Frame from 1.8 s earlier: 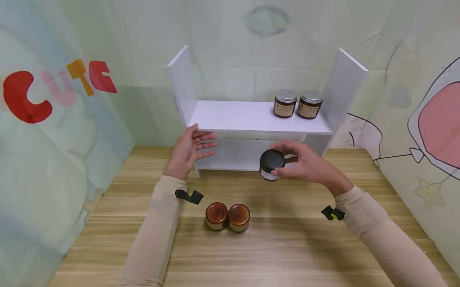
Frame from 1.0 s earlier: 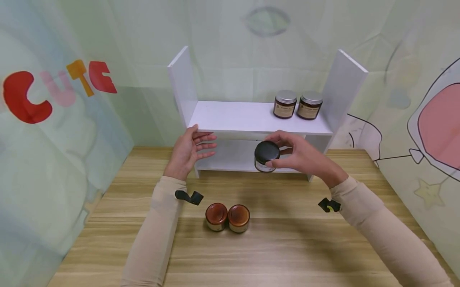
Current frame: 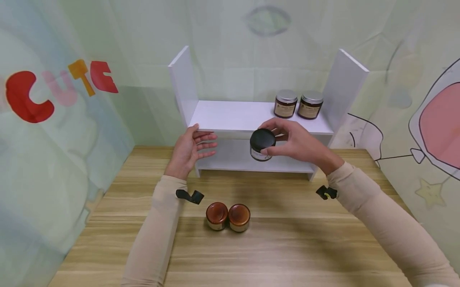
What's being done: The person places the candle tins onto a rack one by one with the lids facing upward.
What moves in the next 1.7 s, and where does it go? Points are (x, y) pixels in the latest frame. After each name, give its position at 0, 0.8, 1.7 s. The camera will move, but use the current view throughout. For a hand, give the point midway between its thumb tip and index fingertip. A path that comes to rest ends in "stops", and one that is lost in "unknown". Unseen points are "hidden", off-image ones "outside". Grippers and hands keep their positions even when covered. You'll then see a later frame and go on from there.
dark green candle jar with white label: (262, 144) (261, 134) (261, 124)
right hand: (253, 142) (252, 132) (252, 120)

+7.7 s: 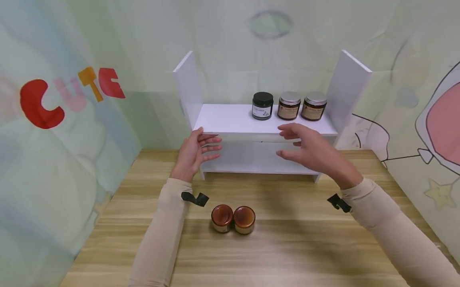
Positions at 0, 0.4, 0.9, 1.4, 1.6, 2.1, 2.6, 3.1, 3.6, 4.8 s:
right hand: (269, 141) (270, 155) (270, 170) (265, 182) (263, 185) (257, 197) (248, 207) (241, 212) (236, 215) (232, 215)

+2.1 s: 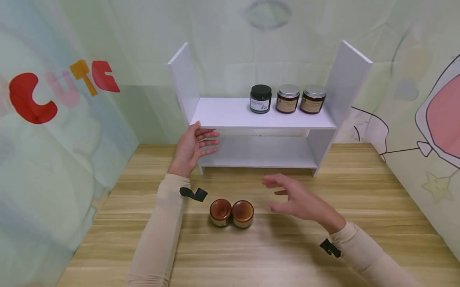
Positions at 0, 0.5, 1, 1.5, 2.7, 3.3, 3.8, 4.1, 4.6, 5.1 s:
amber candle jar with black lid: (242, 214) (242, 214) (242, 214) (242, 214) (243, 215) (245, 213) (247, 212) (249, 212) (250, 212) (253, 212)
right hand: (255, 193) (247, 202) (240, 208) (234, 210) (230, 211) (232, 211) (236, 210) (238, 209) (241, 209) (245, 210)

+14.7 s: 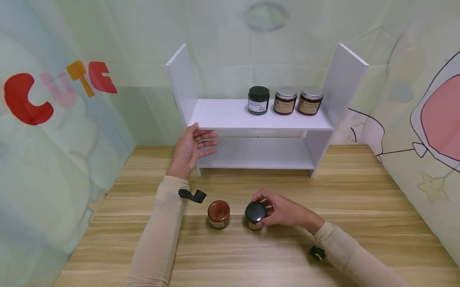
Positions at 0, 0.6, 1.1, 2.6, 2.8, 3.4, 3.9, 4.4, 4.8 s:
amber candle jar with black lid: (255, 215) (255, 216) (256, 215) (259, 184) (257, 178) (253, 161) (258, 144) (258, 132) (257, 126)
right hand: (246, 213) (245, 214) (246, 212) (249, 180) (247, 175) (244, 157) (249, 140) (248, 129) (248, 123)

